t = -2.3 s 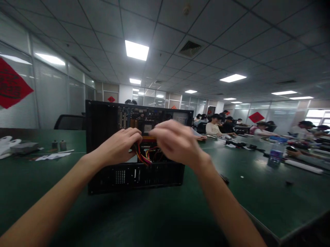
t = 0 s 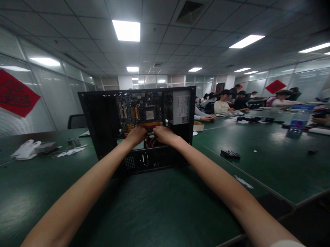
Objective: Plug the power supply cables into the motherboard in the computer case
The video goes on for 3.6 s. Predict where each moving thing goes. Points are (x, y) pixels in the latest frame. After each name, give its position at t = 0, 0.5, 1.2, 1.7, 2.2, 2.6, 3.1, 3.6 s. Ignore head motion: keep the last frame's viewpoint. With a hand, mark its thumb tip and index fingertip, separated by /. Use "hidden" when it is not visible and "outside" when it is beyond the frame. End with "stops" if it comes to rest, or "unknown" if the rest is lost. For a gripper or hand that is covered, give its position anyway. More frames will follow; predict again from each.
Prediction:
left hand: (145, 135)/(147, 136) (145, 135)/(147, 136) (145, 135)/(147, 136) (146, 134)/(148, 136) (146, 135)/(148, 137) (146, 135)/(148, 136) (146, 134)/(148, 135) (145, 140)/(142, 146)
right hand: (157, 136)/(154, 134) (155, 133)/(152, 133) (153, 133)/(149, 133) (152, 133)/(149, 132) (159, 134)/(156, 135) (158, 134)/(155, 134) (157, 135)/(156, 134) (176, 147)/(178, 147)

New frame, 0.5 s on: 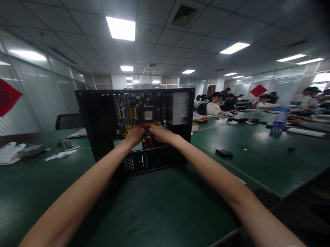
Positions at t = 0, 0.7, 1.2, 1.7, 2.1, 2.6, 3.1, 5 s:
black computer case: (138, 130) (138, 130) (138, 130) (138, 130) (138, 130) (138, 130) (145, 132) (122, 140)
left hand: (143, 135)/(144, 137) (144, 136)/(145, 137) (145, 134)/(145, 136) (145, 136)/(146, 138) (144, 136)/(146, 137) (145, 135)/(146, 136) (144, 141)/(141, 147) (89, 117)/(85, 110)
right hand: (153, 134)/(151, 134) (151, 134)/(147, 133) (151, 134)/(147, 133) (157, 134)/(154, 136) (156, 135)/(153, 135) (155, 136)/(154, 135) (175, 147)/(177, 147) (95, 184)/(100, 176)

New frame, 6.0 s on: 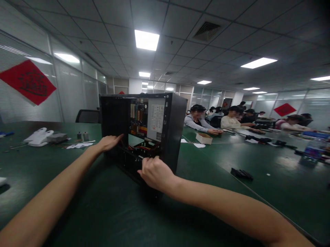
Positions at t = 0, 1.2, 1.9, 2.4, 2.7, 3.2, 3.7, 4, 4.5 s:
black computer case: (143, 139) (154, 133) stops
multicolored power cable bundle: (144, 148) (144, 148) (157, 144) (158, 133) (165, 133) (171, 130) (171, 135) (168, 132) (158, 136)
right hand: (138, 172)/(149, 167) (174, 148)/(179, 148) (165, 149)/(171, 149) (150, 128)/(155, 134) (162, 131)/(172, 136) (165, 127)/(171, 133) (159, 127)/(164, 132) (162, 117)/(164, 125) (162, 128)/(158, 128)

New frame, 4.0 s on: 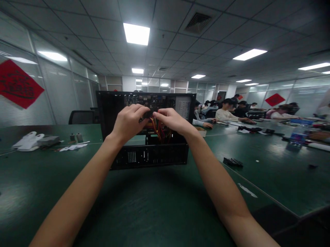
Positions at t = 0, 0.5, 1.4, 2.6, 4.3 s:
multicolored power cable bundle: (158, 128) (151, 132) (152, 137) (149, 136) (152, 137)
left hand: (148, 118)/(149, 111) (147, 125)/(149, 123) (148, 134)/(149, 134) (148, 133)/(148, 133) (148, 131)/(148, 132)
right hand: (152, 113)/(155, 121) (155, 124)/(151, 124) (158, 136)/(158, 135) (154, 133)/(152, 132) (158, 133)/(155, 132)

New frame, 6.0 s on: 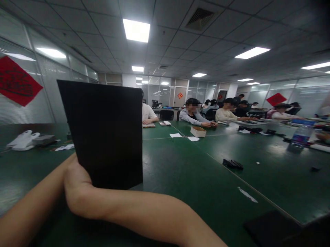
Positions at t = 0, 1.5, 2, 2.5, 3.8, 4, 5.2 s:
black computer case: hidden (109, 137) (108, 136) (119, 136) (146, 130) (145, 130) (140, 130)

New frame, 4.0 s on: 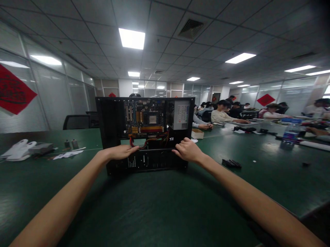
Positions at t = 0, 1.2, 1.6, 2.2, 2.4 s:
multicolored power cable bundle: (139, 143) (145, 139) (140, 137) (141, 135) (135, 130)
left hand: (140, 149)/(135, 157) (145, 144)/(140, 144) (134, 141)/(134, 141) (134, 138)/(132, 138) (133, 131)/(130, 130)
right hand: (173, 150)/(179, 150) (145, 194)/(157, 193) unknown

